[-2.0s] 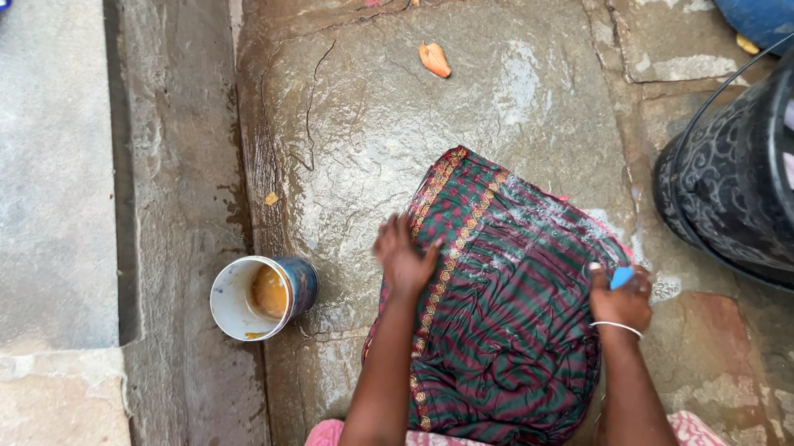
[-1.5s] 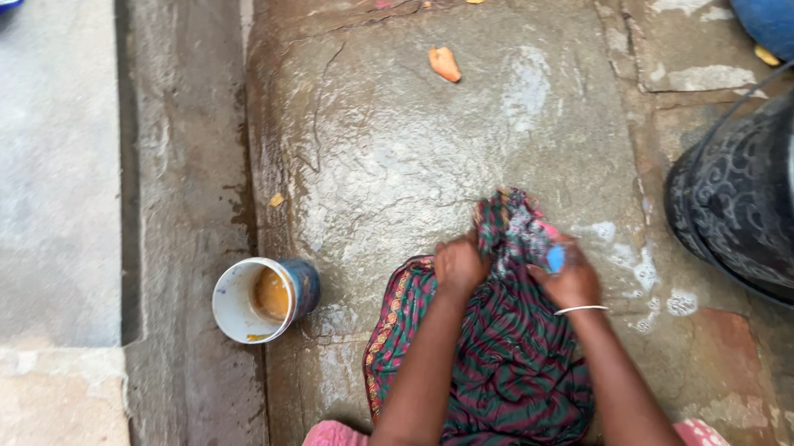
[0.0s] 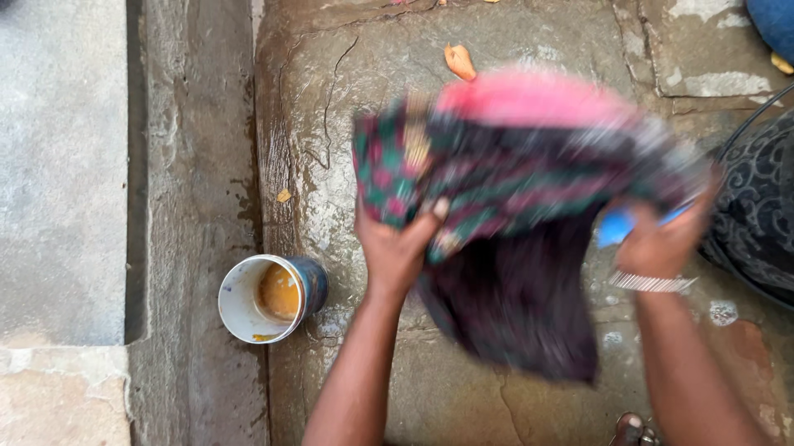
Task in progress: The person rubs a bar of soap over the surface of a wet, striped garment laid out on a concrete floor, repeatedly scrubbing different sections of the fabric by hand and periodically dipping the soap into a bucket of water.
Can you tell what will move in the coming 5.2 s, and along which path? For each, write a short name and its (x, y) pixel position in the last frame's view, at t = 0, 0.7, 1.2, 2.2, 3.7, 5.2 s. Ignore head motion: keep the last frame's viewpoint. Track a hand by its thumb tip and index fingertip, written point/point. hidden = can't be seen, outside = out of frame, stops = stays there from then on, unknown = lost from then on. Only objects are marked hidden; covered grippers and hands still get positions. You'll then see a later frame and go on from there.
green and maroon striped garment: (521, 204) (522, 154) (515, 148) (516, 164) (504, 172) (504, 172)
blue soap bar: (617, 227) (570, 249) (546, 261) (526, 254) (477, 279) (476, 297)
small blue and white bucket: (270, 297) (270, 297) (270, 297) (270, 297) (317, 308) (313, 271)
left hand: (438, 206)/(406, 174) (431, 289)/(424, 274) (473, 303)/(481, 283) (391, 177)/(396, 167) (329, 339)/(329, 336) (416, 307)/(378, 288)
right hand: (633, 205)/(688, 165) (655, 269)/(657, 249) (537, 259)/(544, 250) (512, 241)/(525, 238) (476, 243)/(460, 247) (463, 283)/(464, 263)

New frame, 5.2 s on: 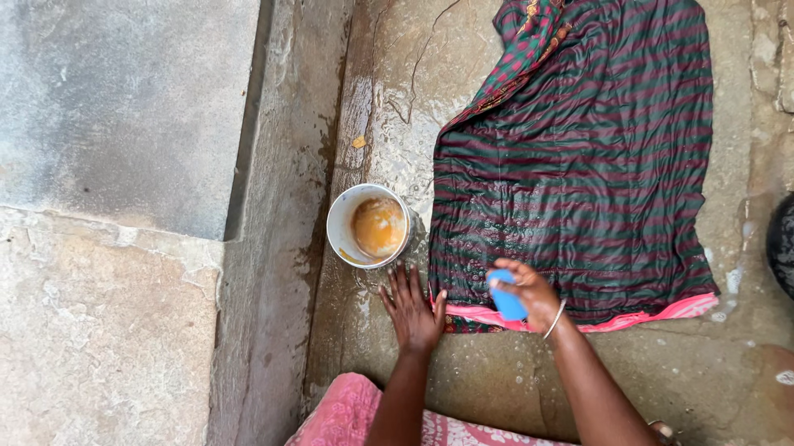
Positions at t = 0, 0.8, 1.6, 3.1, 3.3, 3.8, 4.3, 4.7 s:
blue soap bar: (506, 294) (543, 208) (457, 293) (434, 287) (446, 230) (439, 250) (441, 273) (509, 300)
left hand: (445, 291)/(410, 264) (455, 307)/(423, 269) (446, 307)/(423, 267) (441, 312)/(419, 272) (440, 310)/(419, 272) (440, 308)/(417, 269) (446, 276)/(417, 253) (501, 284)/(473, 250)
right hand: (498, 277)/(499, 259) (523, 212)/(540, 182) (465, 286)/(472, 257) (449, 262)/(446, 234) (442, 250)/(444, 216) (435, 259)/(434, 229) (443, 290)/(439, 263) (502, 308)/(517, 284)

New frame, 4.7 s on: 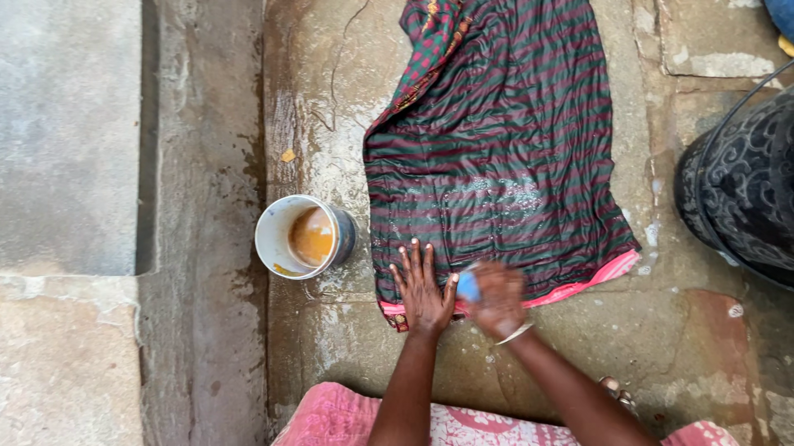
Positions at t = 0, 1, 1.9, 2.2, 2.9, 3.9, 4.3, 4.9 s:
blue soap bar: (468, 286) (593, 280) (642, 275) (594, 260) (587, 239) (571, 203) (477, 223) (481, 217)
right hand: (464, 295)/(473, 270) (487, 303)/(497, 269) (643, 266)/(663, 252) (588, 249)/(596, 235) (575, 239)/(608, 219) (564, 208)/(582, 181) (473, 235)/(474, 206) (488, 223)/(507, 191)

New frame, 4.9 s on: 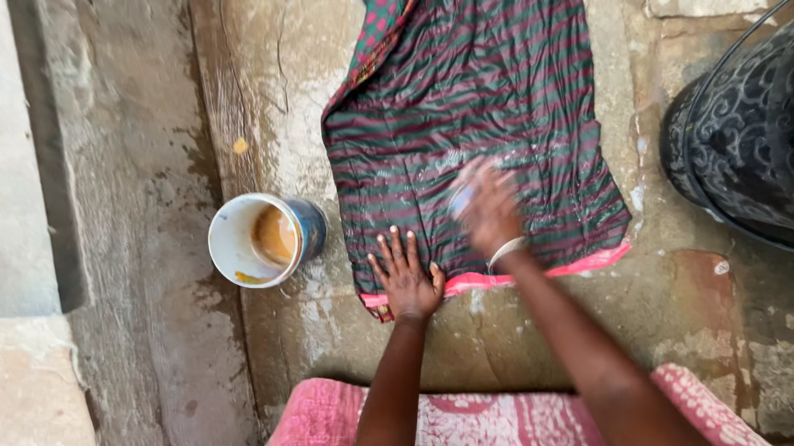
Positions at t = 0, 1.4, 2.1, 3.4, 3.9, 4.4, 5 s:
green and maroon striped garment: (471, 139) (471, 139) (471, 139) (478, 132) (488, 146) (493, 153) (482, 154)
blue soap bar: (462, 201) (563, 198) (475, 240) (578, 191) (636, 255) (657, 267) (535, 253)
left hand: (434, 266)/(409, 232) (431, 273)/(406, 238) (428, 271)/(407, 237) (401, 229)/(349, 219) (403, 256)/(386, 233) (391, 250)/(367, 235) (377, 193)/(333, 161)
right hand: (470, 205)/(488, 170) (552, 197)/(579, 169) (473, 244)/(481, 216) (565, 169)/(608, 156) (591, 222)/(615, 206) (643, 225)/(654, 210) (554, 196)/(505, 210)

